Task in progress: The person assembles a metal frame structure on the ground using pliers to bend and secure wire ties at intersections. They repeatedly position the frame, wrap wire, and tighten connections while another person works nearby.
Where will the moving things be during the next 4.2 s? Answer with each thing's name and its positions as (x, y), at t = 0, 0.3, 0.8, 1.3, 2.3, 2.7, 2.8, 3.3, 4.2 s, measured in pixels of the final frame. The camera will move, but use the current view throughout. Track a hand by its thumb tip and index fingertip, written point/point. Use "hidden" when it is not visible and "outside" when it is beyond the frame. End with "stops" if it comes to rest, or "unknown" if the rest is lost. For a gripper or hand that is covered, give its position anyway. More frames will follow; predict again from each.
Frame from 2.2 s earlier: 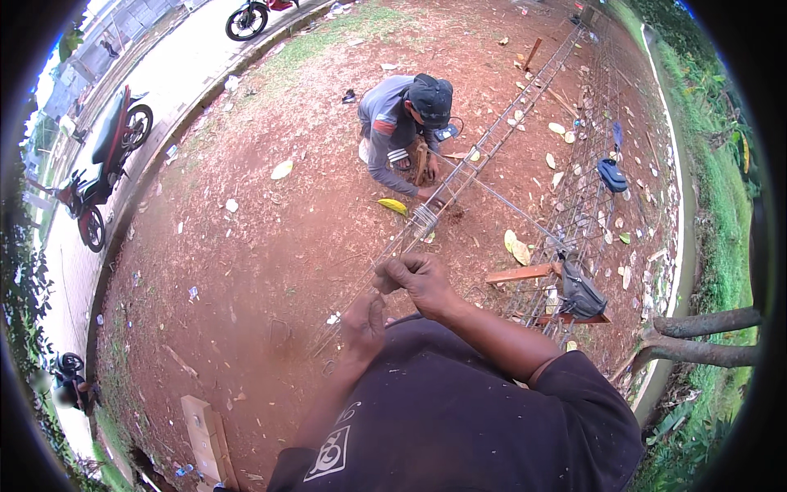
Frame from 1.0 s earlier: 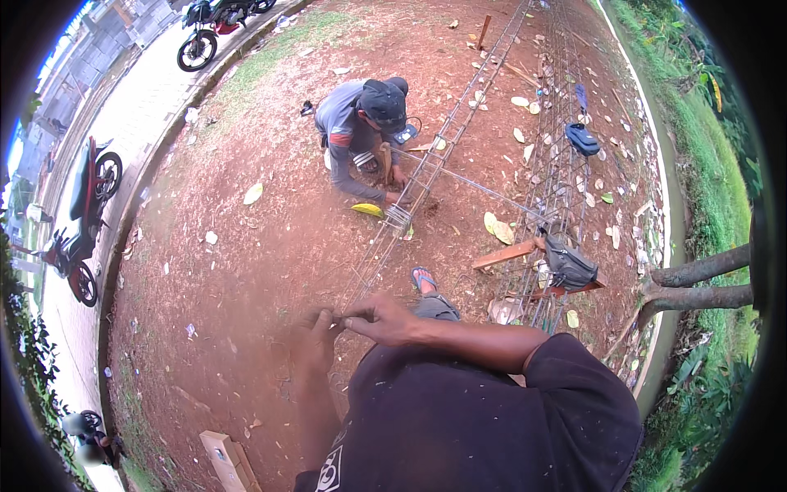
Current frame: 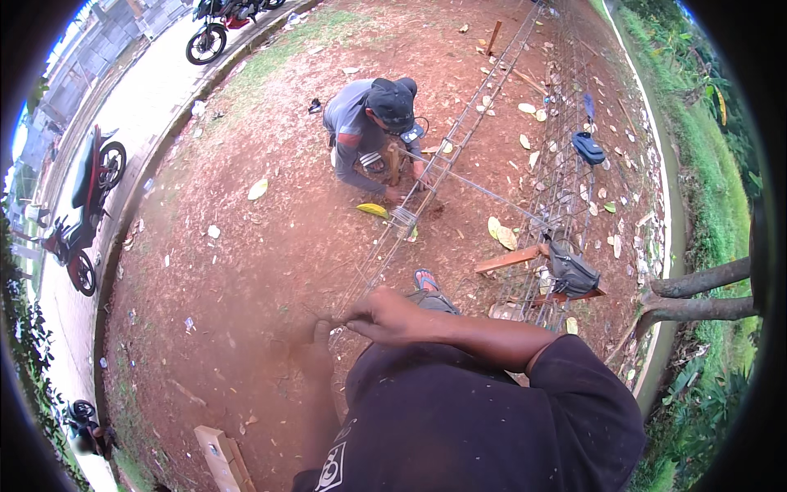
thin wire tie: (337, 323) (336, 330) (308, 298) hidden hidden hidden hidden hidden (523, 223)
left hand: (324, 321)/(323, 315) (323, 327)/(322, 323) (297, 294)/(291, 293) (321, 332)/(311, 330) (321, 328)/(326, 329) (316, 326)/(321, 328) (309, 335)/(315, 336) (327, 322)/(324, 330) (499, 236)/(492, 231)
right hand: (352, 328)/(344, 320) (351, 327)/(341, 324) (321, 302)/(317, 299) (337, 338)/(331, 331) (350, 333)/(349, 325) (353, 330)/(353, 321) (353, 337)/(350, 327) (350, 322)/(353, 320) (523, 224)/(517, 224)

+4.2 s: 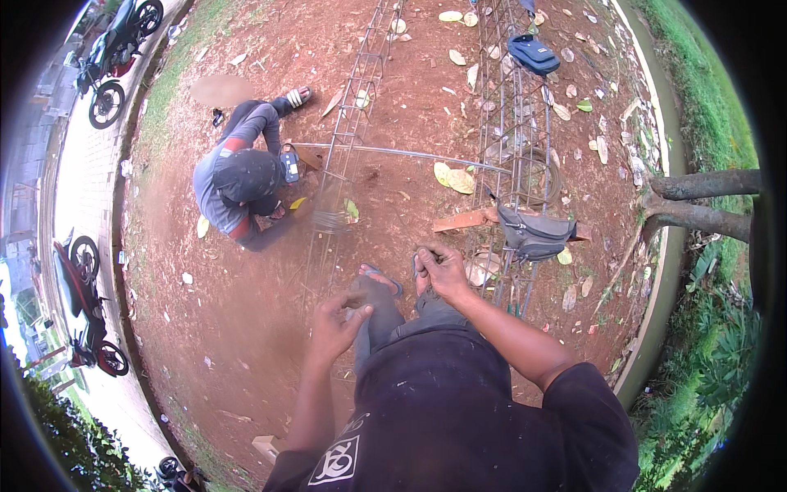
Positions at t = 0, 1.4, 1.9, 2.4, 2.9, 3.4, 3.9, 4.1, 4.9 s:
thin wire tie: (418, 250) (367, 181) (348, 173) stops
left hand: (368, 307)/(363, 295) (347, 176)/(344, 177) (345, 176)/(334, 170) (344, 177)/(332, 168) (341, 177)/(336, 169) (346, 174)/(342, 174) (348, 182)/(329, 172) (345, 181)/(327, 171) (335, 176)/(334, 173)
right hand: (416, 254)/(412, 252) (372, 183)/(369, 180) (350, 173)/(345, 172) stops

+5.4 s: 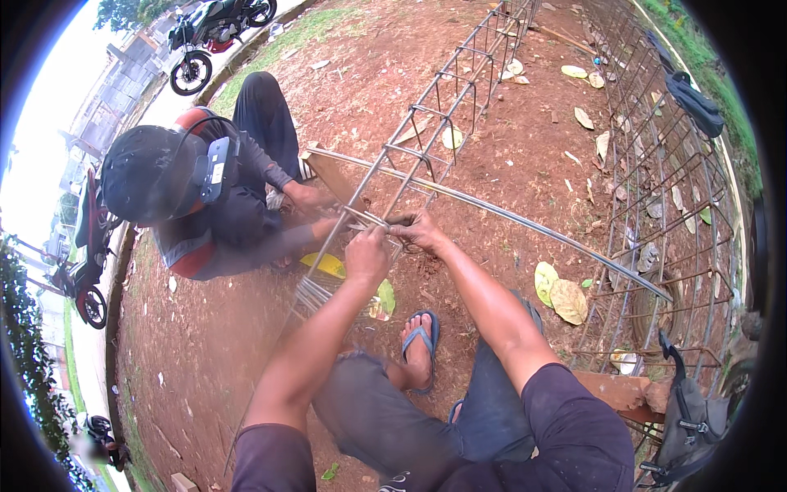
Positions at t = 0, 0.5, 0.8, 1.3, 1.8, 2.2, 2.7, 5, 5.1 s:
left hand: (383, 236)/(383, 230) (376, 217)/(380, 225) (379, 216)/(382, 226) (386, 213)/(387, 221) (383, 218)/(387, 225) (383, 217)/(385, 223) (378, 219)/(378, 229) (494, 229)/(492, 231) (490, 220)/(483, 221)
right hand: (389, 232)/(386, 221) (386, 231)/(384, 221) (389, 232)/(389, 222) (388, 241)/(392, 238) (388, 215)/(399, 217) (394, 223)/(395, 228) (383, 245)/(378, 251) (536, 292)/(526, 248) (534, 285)/(524, 243)

